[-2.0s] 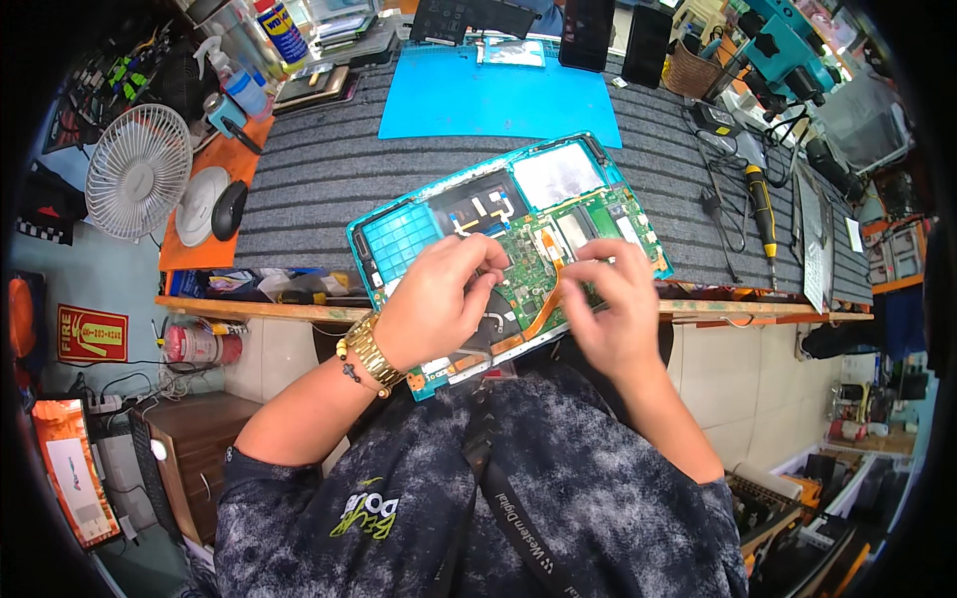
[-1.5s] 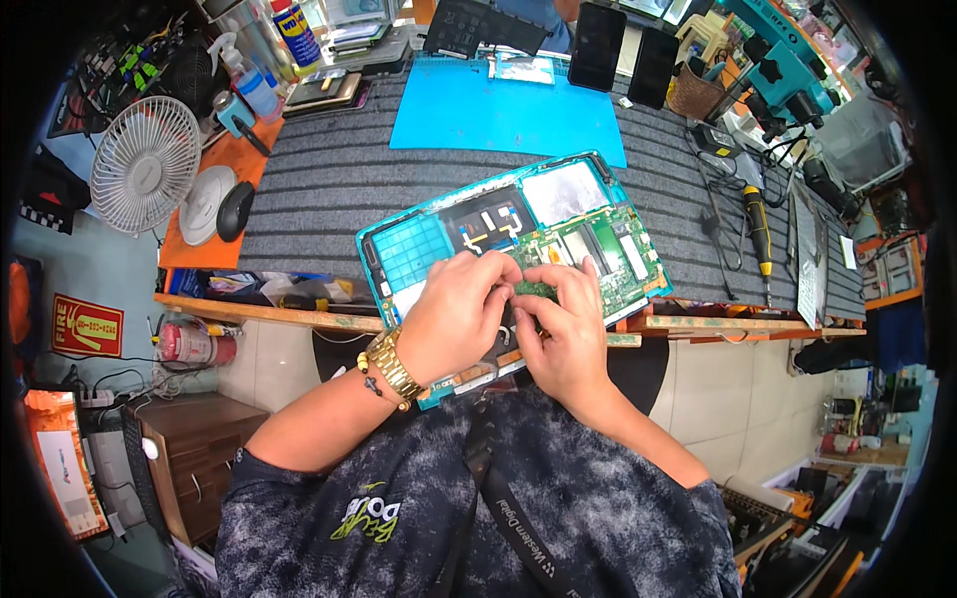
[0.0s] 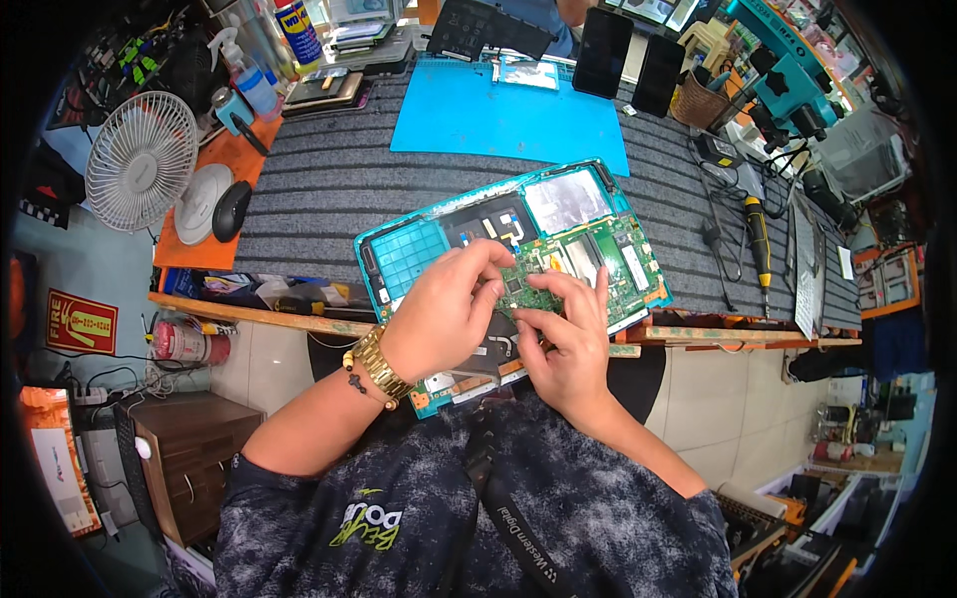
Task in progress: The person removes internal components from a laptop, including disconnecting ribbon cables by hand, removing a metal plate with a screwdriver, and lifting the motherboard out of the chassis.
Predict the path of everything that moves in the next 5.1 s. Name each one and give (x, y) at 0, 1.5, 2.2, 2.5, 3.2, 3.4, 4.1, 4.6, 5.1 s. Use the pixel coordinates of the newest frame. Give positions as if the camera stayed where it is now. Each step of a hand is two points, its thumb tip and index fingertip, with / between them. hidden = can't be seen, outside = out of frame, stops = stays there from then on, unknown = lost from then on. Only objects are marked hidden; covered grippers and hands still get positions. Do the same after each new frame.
black laptop cooling fan: (490, 341) (490, 341) (490, 341) (490, 341) (490, 341) (490, 341) (486, 352) (649, 178) (669, 132)
left hand: (497, 287)/(502, 263) (497, 313)/(495, 308) (496, 315)/(494, 310) (494, 315)/(494, 311) (488, 318)/(486, 313) (486, 319)/(484, 315) (487, 322)/(482, 305) (347, 265)/(340, 245) (355, 278)/(342, 264)
right hand: (525, 326)/(520, 316) (526, 321)/(523, 305) (527, 319)/(523, 305) (527, 320)/(523, 305) (527, 322)/(522, 305) (526, 320)/(524, 305) (488, 352)/(497, 341) (666, 199)/(661, 188) (686, 138)/(676, 146)

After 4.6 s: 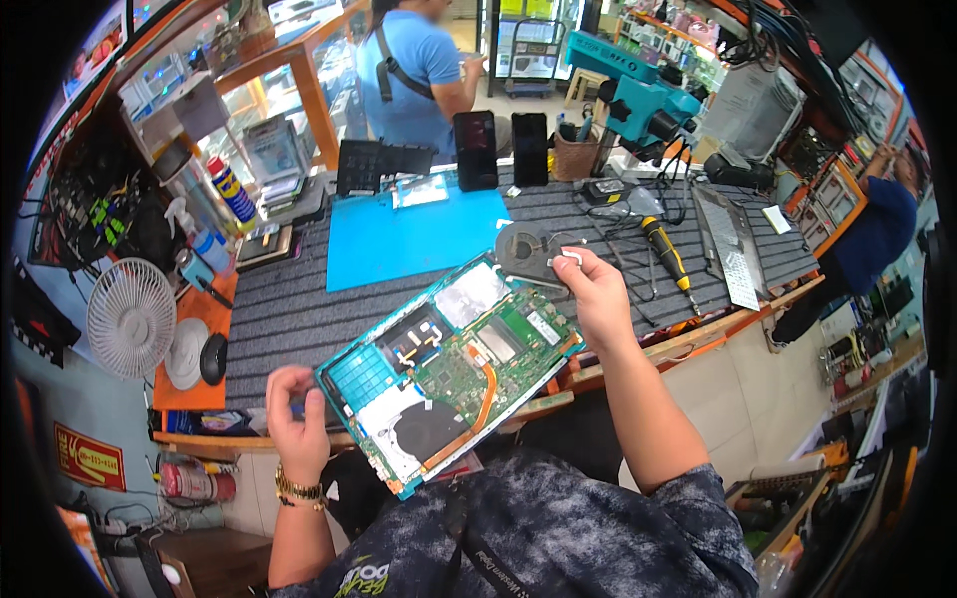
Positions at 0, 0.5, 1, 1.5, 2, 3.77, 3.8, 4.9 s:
open teal laptop chassis with motherboard: (449, 371) (450, 367) (451, 370) (452, 370) (448, 371) (435, 317) stops
black laptop cooling fan: (526, 253) (554, 196) stops
left hand: (314, 390)/(306, 375) (325, 399)/(312, 390) (328, 401)/(315, 393) (326, 401)/(314, 391) (320, 407)/(304, 391) (375, 318)/(371, 302) (377, 318)/(374, 303) (408, 327)/(404, 295)
right hand: (555, 260)/(551, 251) (572, 193)/(567, 203) (564, 186)/(565, 200) (570, 208)/(592, 188) (548, 349)/(563, 297) (551, 362)/(563, 306) stops

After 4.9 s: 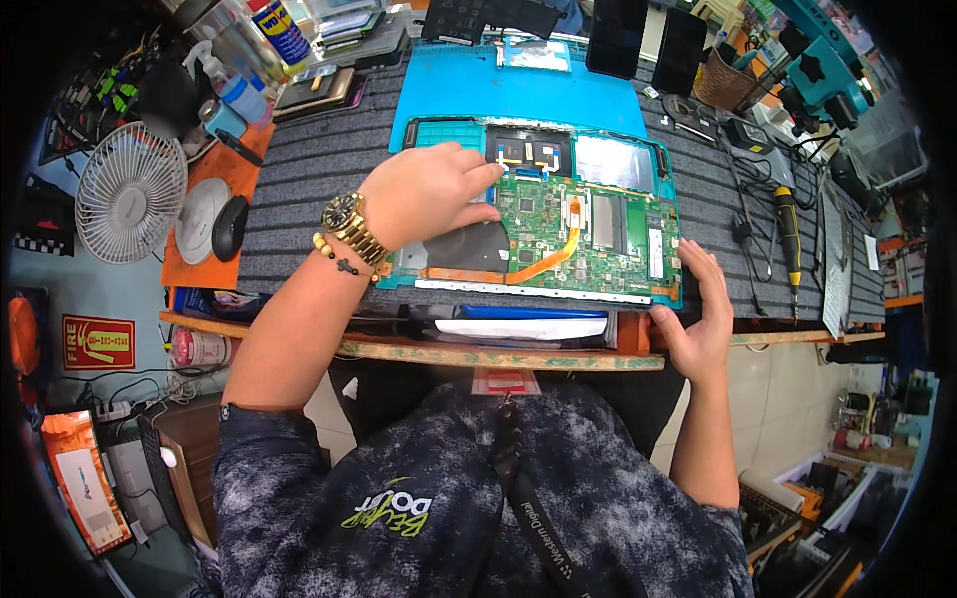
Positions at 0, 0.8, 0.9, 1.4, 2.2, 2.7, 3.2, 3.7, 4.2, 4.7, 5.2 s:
right hand: (649, 307)/(682, 250) (651, 304)/(681, 250) (650, 304)/(681, 249) (647, 303)/(679, 249) (643, 303)/(679, 248) (646, 301)/(678, 253) (555, 334)/(548, 302) (562, 333)/(556, 310) (533, 417)/(514, 383) (490, 545)/(455, 496) (679, 299)/(683, 280)

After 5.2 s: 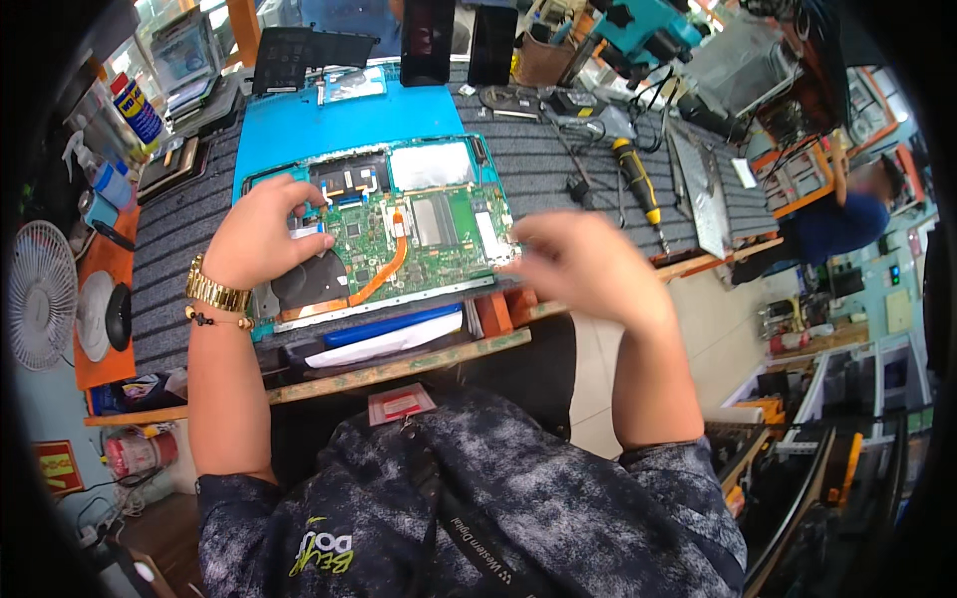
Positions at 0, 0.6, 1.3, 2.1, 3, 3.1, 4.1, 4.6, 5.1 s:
yellow and black electric screwdriver: (637, 179) (695, 140) (449, 99) (440, 107) (426, 102) (428, 102) (468, 98) (480, 138) (478, 157)
left hand: (324, 243)/(315, 208) (336, 244)/(323, 208) (338, 240)/(326, 210) (338, 241)/(325, 210) (341, 226)/(324, 203) (342, 224)/(325, 200) (374, 222)/(367, 209) (368, 225)/(360, 214) (360, 221)/(352, 210)
right hand: (524, 269)/(525, 251) (685, 151)/(691, 163) (415, 83)/(434, 79) (404, 101)/(421, 90) (383, 111)/(400, 96) unknown

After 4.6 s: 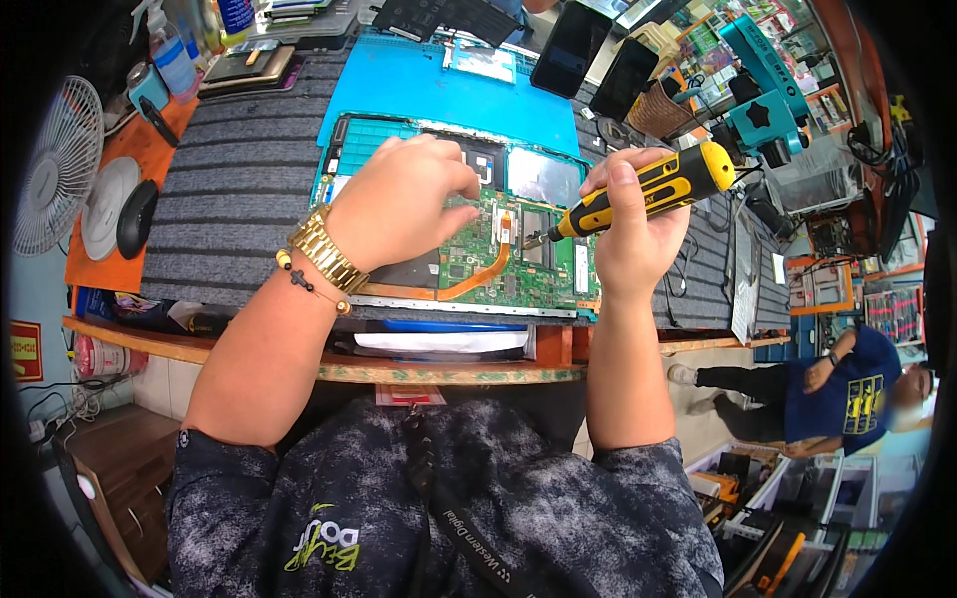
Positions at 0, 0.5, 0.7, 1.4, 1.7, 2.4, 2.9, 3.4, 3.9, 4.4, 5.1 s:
yellow and black electric screwdriver: (643, 191) (636, 209) (634, 209) (632, 206) (635, 207) (650, 210) (661, 167) (621, 155) (620, 154) (614, 155) (658, 169)
right hand: (611, 165)/(624, 161) (588, 188)/(615, 184) (575, 194)/(605, 189) (575, 188)/(607, 184) (579, 190)/(612, 181) (610, 192)/(647, 174) (650, 136)/(668, 134) (597, 127)/(614, 128) (586, 131)/(611, 127) (573, 131)/(593, 132) (673, 139)/(668, 138)

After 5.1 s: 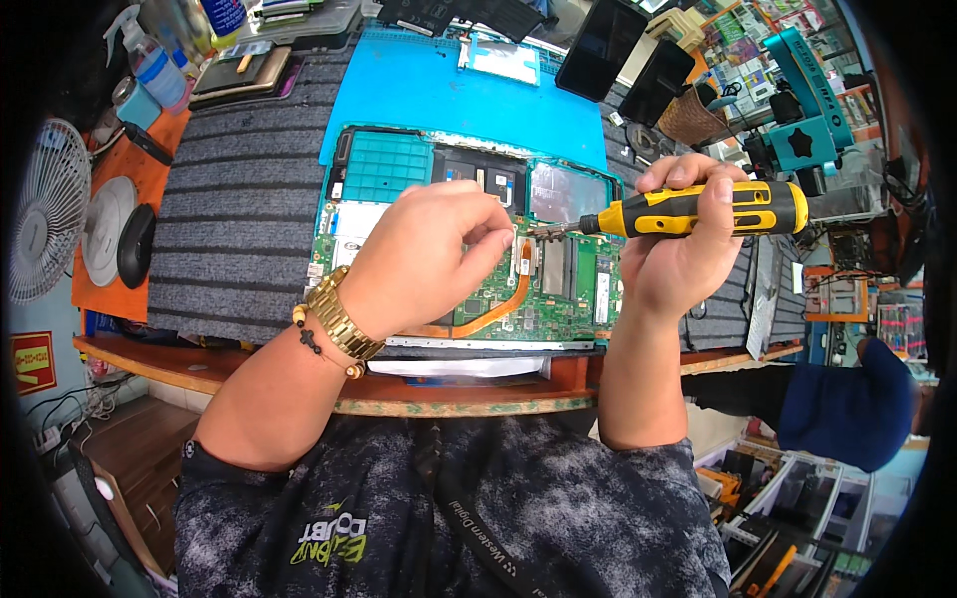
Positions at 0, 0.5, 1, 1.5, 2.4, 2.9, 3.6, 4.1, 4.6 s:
yellow and black electric screwdriver: (695, 211) (672, 200) (652, 193) (657, 185) (662, 190) (700, 216) (659, 245) (644, 265) (637, 275)
left hand: (503, 239)/(494, 236) (499, 233)/(483, 234) (499, 233)/(486, 233) (491, 213)/(476, 221) (493, 226)/(485, 222) (513, 243)/(510, 236) (494, 224)/(486, 222) stops
right hand: (716, 180)/(710, 175) (652, 169)/(669, 165) (597, 168)/(629, 165) (606, 160)/(634, 159) (613, 162)/(641, 158) (730, 188)/(714, 178) (634, 218)/(664, 204) (592, 244)/(644, 220) (561, 258)/(624, 230)

